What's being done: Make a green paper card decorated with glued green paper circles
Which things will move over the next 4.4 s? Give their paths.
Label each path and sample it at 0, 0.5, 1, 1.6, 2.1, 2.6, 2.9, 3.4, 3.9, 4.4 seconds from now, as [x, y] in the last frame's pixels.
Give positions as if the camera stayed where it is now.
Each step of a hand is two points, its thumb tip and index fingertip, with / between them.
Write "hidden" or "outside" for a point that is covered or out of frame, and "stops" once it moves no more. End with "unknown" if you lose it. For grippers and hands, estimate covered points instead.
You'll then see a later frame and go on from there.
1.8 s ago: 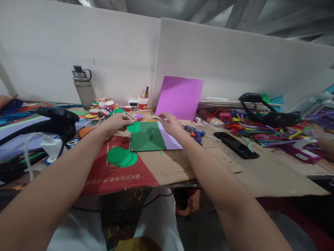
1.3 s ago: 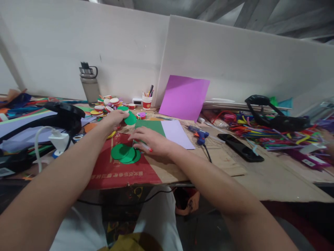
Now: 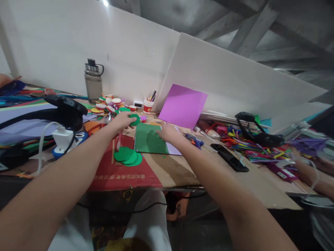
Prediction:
green card with lavender paper flap: [156, 139] [159, 139] [167, 127] [166, 129] [165, 129] [164, 126] stops
green paper circle: [134, 119] [136, 126] [129, 119] [127, 126] stops
left hand: [137, 120]/[135, 120] [139, 129]/[137, 127] [131, 122]/[130, 118] [145, 147]/[155, 133] [142, 136]/[148, 137] [149, 136]/[146, 139] [150, 134]/[141, 138] [149, 133]/[140, 137] unknown
right hand: [157, 132]/[160, 126] [170, 136]/[177, 127] [187, 119]/[188, 117] [172, 134]/[177, 130] [171, 151]/[173, 141] [172, 141]/[171, 145] [171, 137]/[173, 141] [169, 140]/[173, 141] [170, 139]/[173, 140] [170, 139]/[174, 137]

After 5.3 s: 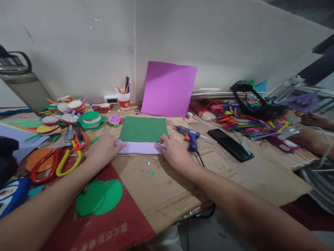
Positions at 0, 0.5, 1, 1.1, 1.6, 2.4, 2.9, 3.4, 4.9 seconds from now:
left hand: [125, 142]/[115, 150] [126, 143]/[126, 138] [135, 158]/[143, 153] [134, 159]/[143, 153] [129, 157]/[143, 151] [135, 151]/[137, 141] [133, 147]/[135, 141] [133, 146]/[129, 139] [128, 142]/[123, 133]

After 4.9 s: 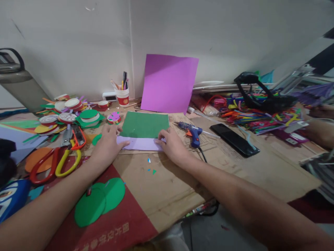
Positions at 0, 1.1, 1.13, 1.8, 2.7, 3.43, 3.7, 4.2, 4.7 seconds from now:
left hand: [128, 140]/[122, 131] [130, 139]/[127, 138] [130, 139]/[126, 138] [131, 137]/[124, 137] [135, 143]/[146, 143] [147, 151]/[155, 143] [147, 151]/[155, 143] [148, 154]/[153, 143] [145, 165]/[139, 141]
right hand: [157, 140]/[158, 140] [155, 141]/[157, 139] [155, 141]/[157, 139] [156, 139]/[158, 137] [160, 139]/[159, 142] [169, 148]/[168, 148] [167, 146]/[167, 148] [150, 166]/[151, 147] [148, 172]/[152, 148]

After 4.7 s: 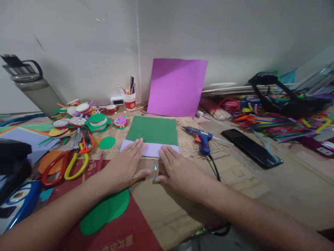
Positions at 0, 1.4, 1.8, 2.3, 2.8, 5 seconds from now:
green card with lavender paper flap: [152, 135] [153, 135] [153, 135] [154, 134] [153, 135] [145, 138]
green paper circle: [108, 143] hidden hidden [104, 132] stops
left hand: [151, 171]/[146, 145] [132, 142]/[122, 147] [132, 143]/[123, 145] [134, 144]/[135, 137] [143, 160]/[151, 150] [137, 148]/[132, 155]
right hand: [154, 179]/[159, 153] [154, 178]/[158, 152] [153, 177]/[158, 152] [153, 177]/[158, 153] [152, 178]/[158, 153] [151, 162]/[152, 162]

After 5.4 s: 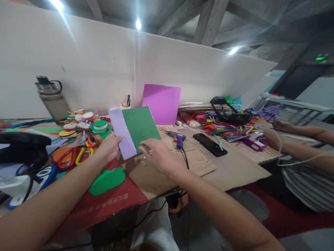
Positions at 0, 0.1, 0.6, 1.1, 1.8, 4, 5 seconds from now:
green card with lavender paper flap: [135, 130] [138, 127] [141, 138] [139, 150] [142, 153] [134, 156] [134, 155]
blue hot glue gun: [178, 138] [178, 138] [178, 138] [177, 136] [178, 137] [171, 135] [171, 135]
left hand: [126, 136]/[127, 131] [124, 130]/[125, 125] [129, 129]/[129, 129] [130, 140]/[130, 138] [141, 140]/[144, 136] [136, 138]/[139, 139] [136, 138]/[141, 139]
right hand: [140, 148]/[140, 146] [164, 136]/[161, 137] [184, 141]/[182, 144] [181, 142]/[179, 144] [181, 141]/[182, 142] [147, 135]/[148, 137] [151, 139]/[148, 139]

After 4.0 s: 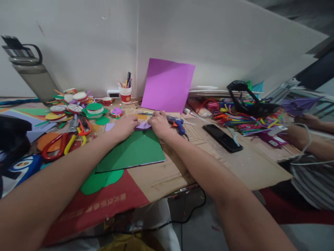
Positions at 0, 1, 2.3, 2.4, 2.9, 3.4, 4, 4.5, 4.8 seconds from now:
blue hot glue gun: [177, 123] [177, 123] [177, 123] [177, 123] [177, 123] [177, 123] [175, 122] [175, 114] [178, 109]
left hand: [136, 126]/[140, 127] [136, 126]/[142, 127] [136, 130]/[143, 125] [136, 130]/[143, 124] [134, 130]/[136, 121] [121, 130]/[124, 124] [138, 133]/[141, 127] [139, 132]/[141, 125] [139, 129]/[140, 127]
right hand: [149, 124]/[150, 125] [153, 128]/[149, 127] [150, 125]/[146, 118] [144, 131]/[143, 123] [141, 134]/[143, 126] [141, 134]/[143, 127] [174, 123]/[180, 121] [177, 123]/[177, 117] [175, 120]/[176, 116]

